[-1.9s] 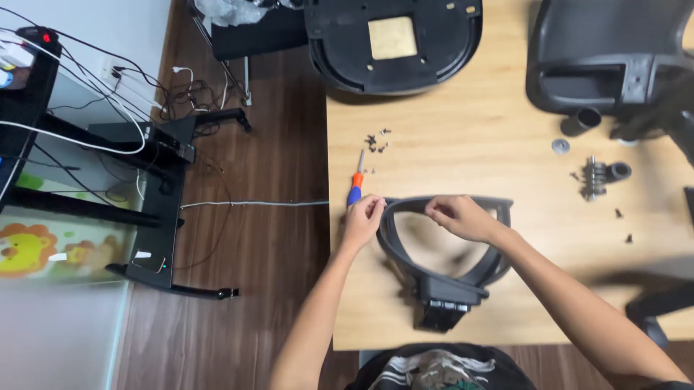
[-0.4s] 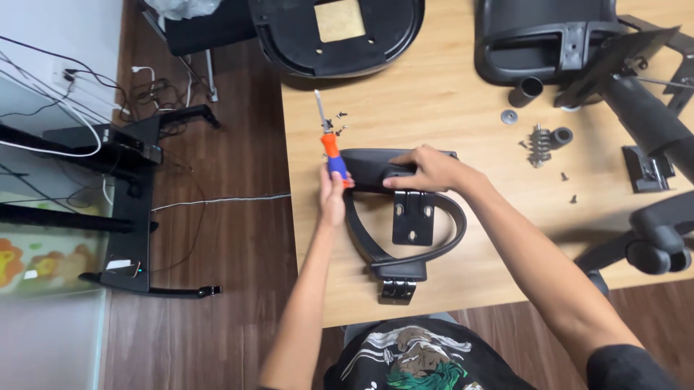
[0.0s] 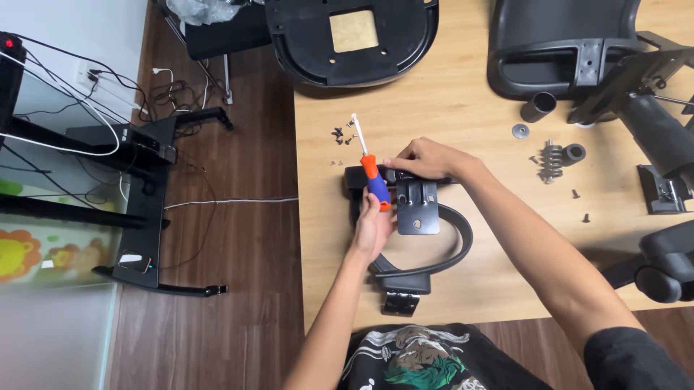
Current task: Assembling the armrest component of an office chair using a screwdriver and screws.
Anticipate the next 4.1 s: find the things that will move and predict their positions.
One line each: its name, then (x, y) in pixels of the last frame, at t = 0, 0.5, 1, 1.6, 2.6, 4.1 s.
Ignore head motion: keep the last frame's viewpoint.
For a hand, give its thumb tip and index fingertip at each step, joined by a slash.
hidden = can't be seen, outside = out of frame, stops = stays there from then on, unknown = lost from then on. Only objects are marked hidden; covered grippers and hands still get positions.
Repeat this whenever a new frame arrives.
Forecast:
orange and blue screwdriver: (370, 168) (380, 159) (414, 168) (442, 214) (469, 209) (465, 205)
black loop armrest with metal bracket: (399, 186) (410, 183) (409, 183) (419, 178) (430, 172) (438, 165)
left hand: (371, 192)/(382, 178) (382, 184)/(399, 172) (408, 197)/(402, 191) (415, 172)/(421, 177) (435, 172)/(449, 182) (440, 174)/(456, 179)
right hand: (385, 166)/(397, 172) (391, 178)/(393, 170) (416, 186)/(419, 174) (447, 231)/(457, 216) (474, 229)/(484, 210) (464, 209)/(483, 225)

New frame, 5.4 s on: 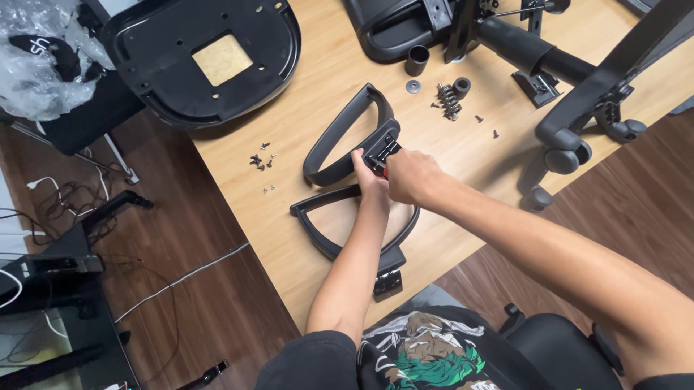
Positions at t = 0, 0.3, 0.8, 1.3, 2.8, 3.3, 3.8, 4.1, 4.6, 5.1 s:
orange and blue screwdriver: (386, 171) (390, 176) (398, 182) (389, 175) (415, 166) (413, 169) (408, 163) (407, 165) (409, 163) (414, 166)
black loop armrest with metal bracket: (351, 140) (351, 144) (350, 139) (349, 143) (346, 142) stops
right hand: (398, 186)/(399, 183) (397, 186)/(406, 190) (392, 186)/(399, 194) (394, 190)/(401, 199) (414, 162)/(420, 176) (406, 161)/(415, 173) (390, 154)/(405, 165) (410, 184)/(416, 185) (420, 174)/(423, 182) (407, 172)/(412, 176)

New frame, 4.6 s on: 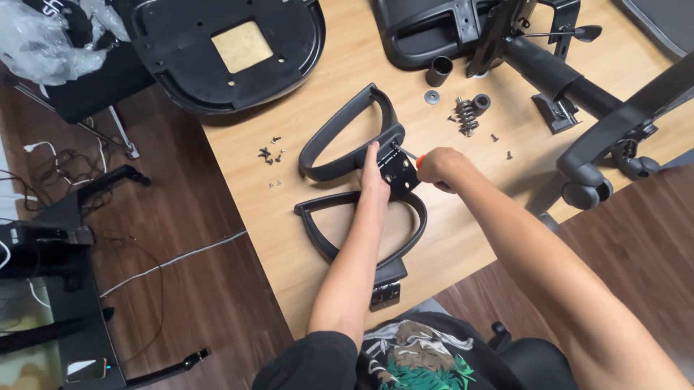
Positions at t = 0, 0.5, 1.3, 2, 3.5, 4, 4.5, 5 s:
orange and blue screwdriver: (421, 163) (425, 165) (409, 159) (420, 152) (400, 143) (404, 141) (391, 137) (388, 136)
left hand: (375, 140)/(372, 145) (376, 144)/(374, 147) (373, 143)/(382, 147) (378, 143)/(378, 141) (379, 132)/(376, 136) stops
right hand: (429, 174)/(432, 182) (418, 170)/(422, 175) (422, 171)/(423, 177) (419, 158)/(434, 168) (411, 155)/(401, 147) (411, 139)/(424, 138) (399, 161)/(383, 150) (385, 145)/(401, 136)

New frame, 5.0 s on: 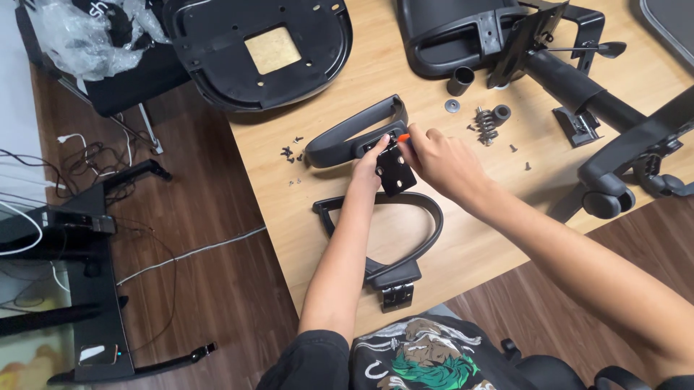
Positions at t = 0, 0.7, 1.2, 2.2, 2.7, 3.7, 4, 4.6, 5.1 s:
orange and blue screwdriver: (404, 139) (409, 143) (406, 141) (415, 145) (416, 140) (413, 139) (411, 141) (419, 142) (417, 141)
right hand: (401, 147)/(417, 139) (405, 158)/(411, 122) (419, 161)/(408, 147) (425, 164)/(416, 145) (420, 152)/(423, 144) (413, 140)/(433, 141) (428, 151)/(416, 141) (424, 150)/(431, 142) (420, 148)/(434, 142)

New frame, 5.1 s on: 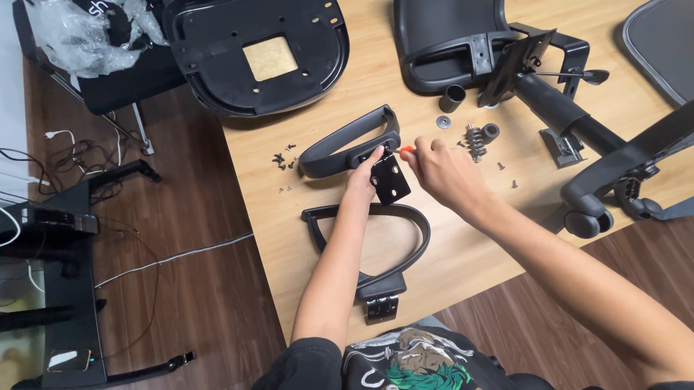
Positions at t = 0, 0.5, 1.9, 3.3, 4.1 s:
orange and blue screwdriver: (408, 152) (405, 149) (404, 148) (405, 148) (413, 166)
right hand: (410, 159)/(424, 153) (402, 159)/(414, 142) (411, 159)/(405, 149) (429, 164)/(408, 152) (421, 176)/(420, 164)

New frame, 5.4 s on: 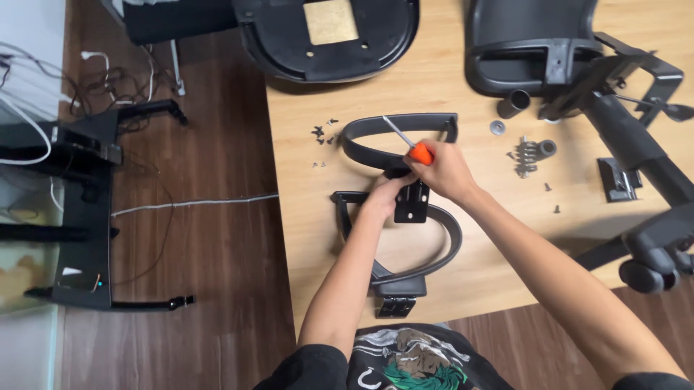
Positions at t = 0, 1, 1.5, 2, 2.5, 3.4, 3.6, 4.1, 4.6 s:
orange and blue screwdriver: (421, 154) (318, 148) (407, 101) (470, 148) (466, 146) (452, 141) (451, 141) (449, 123) (450, 125)
black loop armrest with metal bracket: (397, 148) (409, 154) (398, 131) (415, 124) (421, 122) (419, 116) (418, 120) (413, 122) (416, 128)
left hand: (416, 173)/(414, 168) (403, 185)/(407, 184) (412, 145)/(427, 151) (417, 120)/(437, 125) (424, 121)/(439, 125) (422, 122)/(439, 124) (421, 125)/(434, 126) (426, 113)/(437, 123) (425, 114)/(437, 127)
right hand: (407, 162)/(412, 158) (324, 156)/(326, 151) (406, 112)/(413, 97) (475, 158)/(483, 150) (476, 141)/(473, 156) (470, 155)/(477, 156) (459, 153)/(467, 146) (454, 141)/(454, 126) (451, 133)/(470, 125)

